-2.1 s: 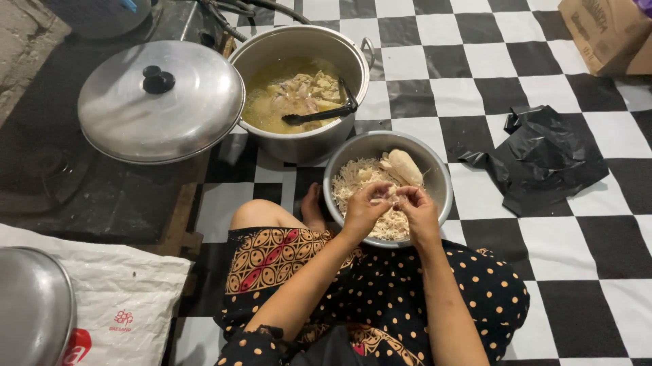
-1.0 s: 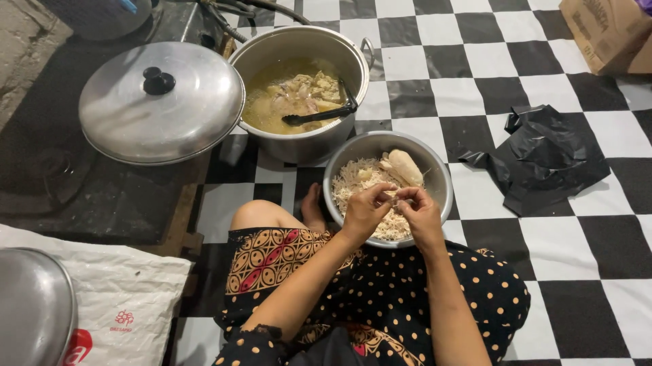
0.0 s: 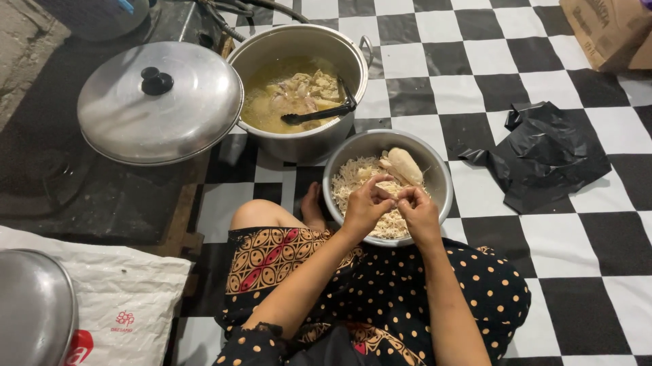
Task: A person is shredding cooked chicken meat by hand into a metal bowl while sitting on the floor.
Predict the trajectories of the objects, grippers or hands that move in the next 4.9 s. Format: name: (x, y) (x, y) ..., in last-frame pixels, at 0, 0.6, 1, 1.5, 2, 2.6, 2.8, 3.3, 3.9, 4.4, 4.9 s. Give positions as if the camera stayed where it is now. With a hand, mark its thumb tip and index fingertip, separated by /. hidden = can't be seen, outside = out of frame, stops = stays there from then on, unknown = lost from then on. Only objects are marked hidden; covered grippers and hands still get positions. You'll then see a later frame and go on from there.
left hand: (393, 205)/(391, 177) (390, 204)/(379, 165) (398, 205)/(394, 181) (394, 195)/(385, 169) (391, 198)/(381, 170) (397, 202)/(389, 170) (397, 206)/(391, 172) (394, 202)/(388, 169) (394, 204)/(396, 165) (352, 167)/(366, 143) (354, 178)/(361, 170)
right hand: (401, 205)/(399, 197) (402, 207)/(403, 191) (400, 199)/(409, 188) (399, 200)/(407, 186) (406, 201)/(410, 190) (397, 204)/(400, 195) (401, 205)/(403, 194) (398, 203)/(399, 189) (398, 209)/(401, 192) (398, 201)/(403, 200) (377, 197)/(387, 198)

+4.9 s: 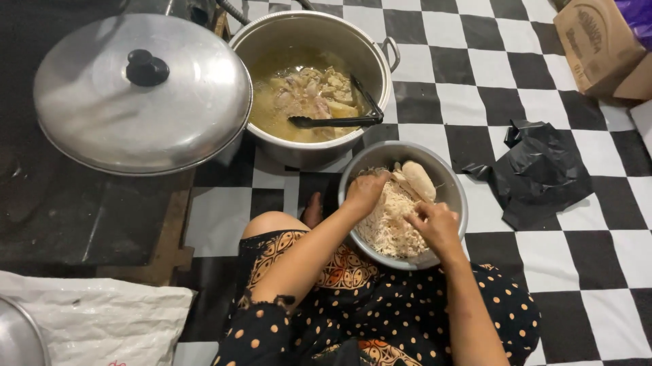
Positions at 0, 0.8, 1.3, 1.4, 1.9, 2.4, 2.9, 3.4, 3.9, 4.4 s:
small chunk of cooked chicken: (381, 179) (406, 195) (418, 206) (424, 207) (425, 210) (420, 211) (423, 208) stops
left hand: (375, 190)/(384, 182) (399, 203)/(404, 183) (409, 207)/(418, 195) (413, 217)/(418, 203) (414, 214)/(417, 200) (417, 216)/(423, 200) (419, 218)/(418, 200) (420, 217)/(419, 197) (416, 213)/(417, 199) (416, 212)/(420, 193)
right hand: (407, 216)/(415, 216) (409, 201)/(415, 185) (410, 213)/(420, 200) (415, 214)/(430, 199) (432, 215)/(436, 204) (421, 216)/(427, 207) (425, 215)/(446, 196) (420, 217)/(428, 209) (428, 216)/(430, 209) (433, 218)/(433, 209)

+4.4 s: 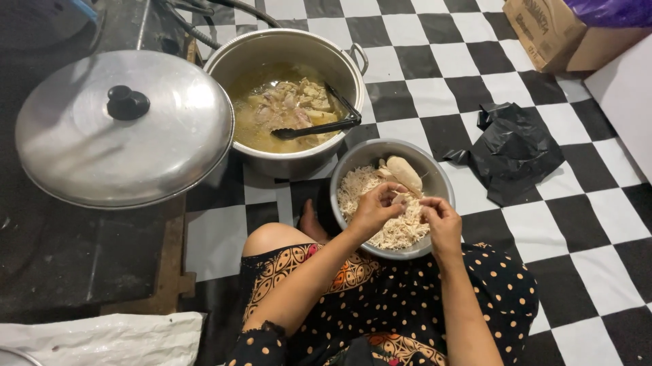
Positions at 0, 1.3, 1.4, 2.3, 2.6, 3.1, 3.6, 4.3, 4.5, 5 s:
small chunk of cooked chicken: (406, 201) (411, 200) (413, 201) (405, 204) (416, 202) (416, 203) (413, 204) (411, 205) (416, 204) (422, 208)
left hand: (405, 208)/(405, 189) (404, 208)/(403, 176) (398, 204)/(397, 172) (402, 208)/(394, 174) (401, 206)/(395, 174) (403, 204)/(394, 172) (403, 208)/(394, 172) (404, 208)/(399, 175) (405, 207)/(397, 173) (393, 199)/(392, 178)
right hand: (422, 211)/(420, 202) (408, 206)/(422, 192) (419, 206)/(426, 190) (405, 212)/(410, 203) (423, 208)/(424, 198) (423, 209)/(420, 203) (419, 207)/(418, 201) (410, 210)/(417, 200) (417, 209)/(419, 200) (419, 214)/(425, 199)

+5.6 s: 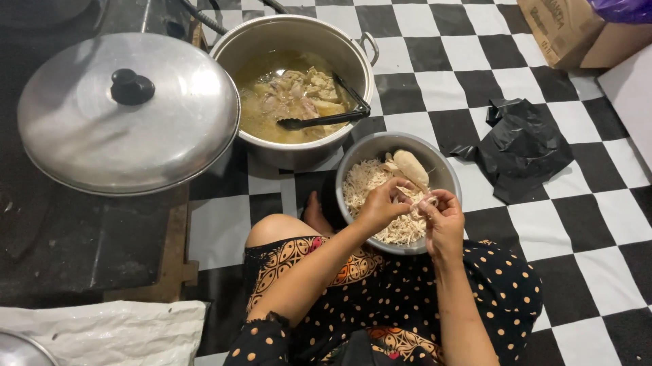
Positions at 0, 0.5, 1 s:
left hand: (409, 210)/(412, 188) (410, 204)/(408, 171) (414, 207)/(412, 175)
right hand: (420, 203)/(434, 191) (421, 204)/(435, 189) (417, 209)/(419, 196)

